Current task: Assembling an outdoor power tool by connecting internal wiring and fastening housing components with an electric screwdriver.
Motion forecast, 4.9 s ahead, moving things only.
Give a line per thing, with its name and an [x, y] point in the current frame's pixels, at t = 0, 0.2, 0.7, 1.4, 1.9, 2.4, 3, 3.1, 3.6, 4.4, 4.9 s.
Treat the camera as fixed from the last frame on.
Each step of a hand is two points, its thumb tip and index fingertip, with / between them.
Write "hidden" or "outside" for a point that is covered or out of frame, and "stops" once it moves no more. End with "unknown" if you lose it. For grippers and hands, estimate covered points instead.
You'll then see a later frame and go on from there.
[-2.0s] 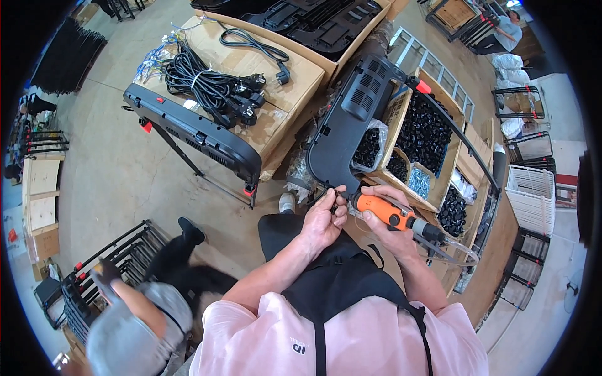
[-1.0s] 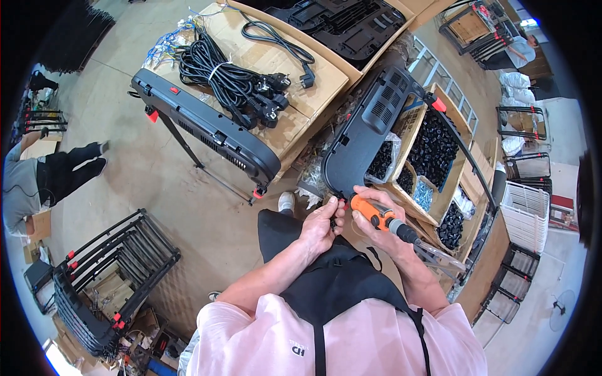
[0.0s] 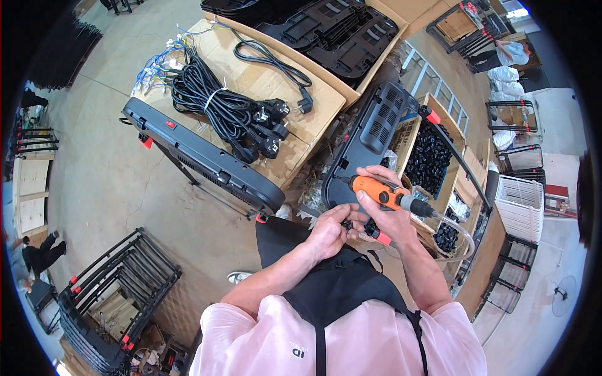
orange power screwdriver: [384, 194] [377, 191] [373, 193] [368, 190] [409, 185] [472, 154] [459, 108] [456, 107] [447, 102] [461, 100] [439, 84]
left hand: [346, 204]/[358, 207] [345, 204]/[356, 207] [343, 204]/[349, 201] [333, 194]/[342, 202] [341, 174]/[350, 178] [412, 129]/[421, 134] [416, 140]/[422, 145] [414, 138]/[419, 142] [410, 123]/[414, 126] [404, 96]/[411, 99] [412, 112]/[419, 115]
right hand: [361, 195]/[368, 170] [355, 192]/[359, 171] [352, 193]/[357, 173] [355, 197]/[349, 172] [391, 192]/[394, 163] [460, 151]/[465, 131] [450, 107]/[451, 95] [447, 106]/[448, 95] [438, 104]/[437, 97] [451, 98]/[450, 85] [428, 85]/[429, 73]

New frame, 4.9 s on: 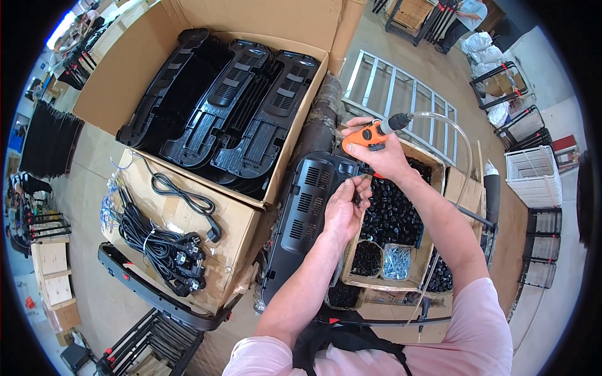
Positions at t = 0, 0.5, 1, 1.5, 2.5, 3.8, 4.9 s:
orange power screwdriver: [370, 134] [364, 136] [372, 158] [345, 157] [346, 180] [416, 228] [416, 228]
left hand: [349, 180]/[360, 179] [339, 186]/[343, 184] [308, 175]/[320, 176] [299, 173]/[312, 171] [324, 272]/[335, 275] [370, 223]/[367, 217] [350, 268]/[356, 265]
right hand: [351, 148]/[351, 126] [347, 149]/[347, 132] [351, 171]/[348, 140] [325, 171]/[324, 141] [325, 192]/[330, 163] [397, 248]/[395, 247] [370, 279]/[376, 276]

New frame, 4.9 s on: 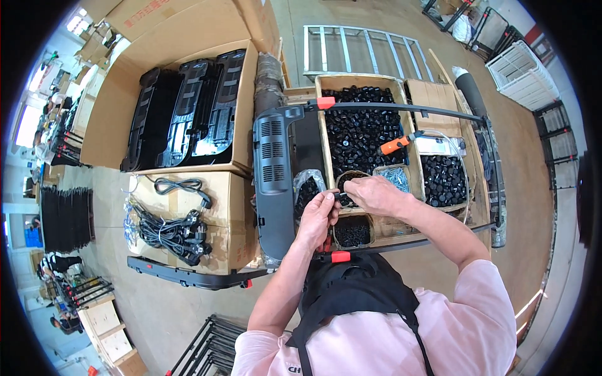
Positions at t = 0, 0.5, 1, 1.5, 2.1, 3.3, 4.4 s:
left hand: [330, 194]/[338, 192] [308, 215]/[315, 211] [279, 242]/[284, 244] [271, 247]/[276, 238] [282, 209]/[293, 210] [310, 198]/[322, 198] [343, 180]/[352, 182]
right hand: [351, 196]/[356, 192] [317, 219]/[314, 209] [276, 226]/[269, 213] [273, 224]/[269, 211] [287, 201]/[287, 200] [267, 142]/[267, 132] [357, 192]/[352, 184]

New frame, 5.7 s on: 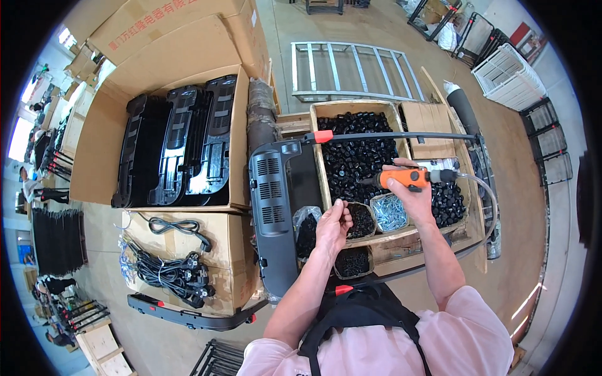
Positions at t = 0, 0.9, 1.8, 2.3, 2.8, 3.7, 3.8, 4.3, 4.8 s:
orange power screwdriver: [406, 178] [340, 181] [283, 148] [275, 149] [267, 146] [276, 152] [288, 166] [297, 174] [285, 165]
handful of small black screws: [343, 218] [298, 205] hidden hidden hidden [283, 208] [282, 208] [279, 208] [288, 230]
left hand: [340, 200]/[347, 203] [284, 190]/[294, 188] [301, 218]/[313, 214] [297, 220]/[303, 222] [289, 218]/[300, 216] [267, 198]/[274, 192] [265, 199]/[272, 193] [262, 198]/[270, 193] [297, 218]/[309, 215]
right hand: [390, 184]/[396, 164] [315, 194]/[320, 166] [261, 165]/[263, 144] [254, 169]/[255, 146] [249, 168]/[249, 148] [253, 178]/[251, 153] [262, 188]/[260, 161] [271, 197]/[270, 168] [262, 184]/[261, 160]

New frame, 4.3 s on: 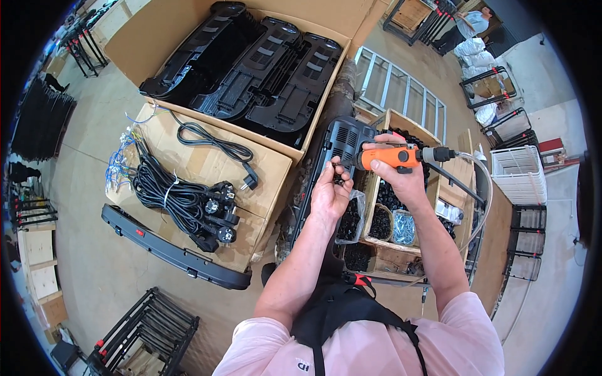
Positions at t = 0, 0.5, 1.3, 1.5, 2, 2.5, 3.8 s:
orange power screwdriver: [393, 157] [377, 144] [371, 143] [389, 203] [388, 227] [362, 219] [375, 249]
handful of small black screws: [338, 179] [337, 203] [336, 242] [329, 235] [326, 239] hidden [316, 255]
left hand: [325, 161]/[336, 160] [352, 195]/[364, 197] [335, 222]/[343, 220] [319, 216]/[330, 218] [315, 221]/[327, 219] [327, 239]/[339, 241] [307, 236]/[319, 236]
right hand: [373, 164]/[377, 139] [356, 149]/[361, 127] [350, 154]/[355, 132] [369, 213]/[372, 183] [368, 240]/[375, 209] [339, 231]/[346, 204] [356, 261]/[363, 233]

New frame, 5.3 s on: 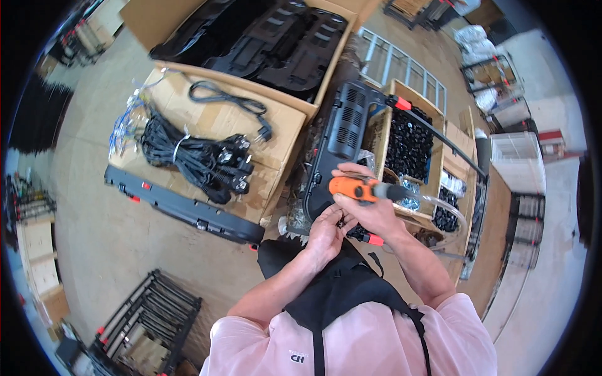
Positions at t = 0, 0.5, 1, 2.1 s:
orange power screwdriver: [359, 189] [454, 282] [384, 241] [401, 238]
black tube frame with vented plastic housing: [340, 152] [340, 152] [340, 152] [329, 146]
left hand: [337, 208]/[346, 203] [394, 174]/[396, 171] [384, 237]/[363, 236] [376, 234]/[367, 231]
right hand: [341, 199]/[346, 171] [453, 282]/[456, 269] [393, 242]/[388, 241] [425, 116]/[425, 125]

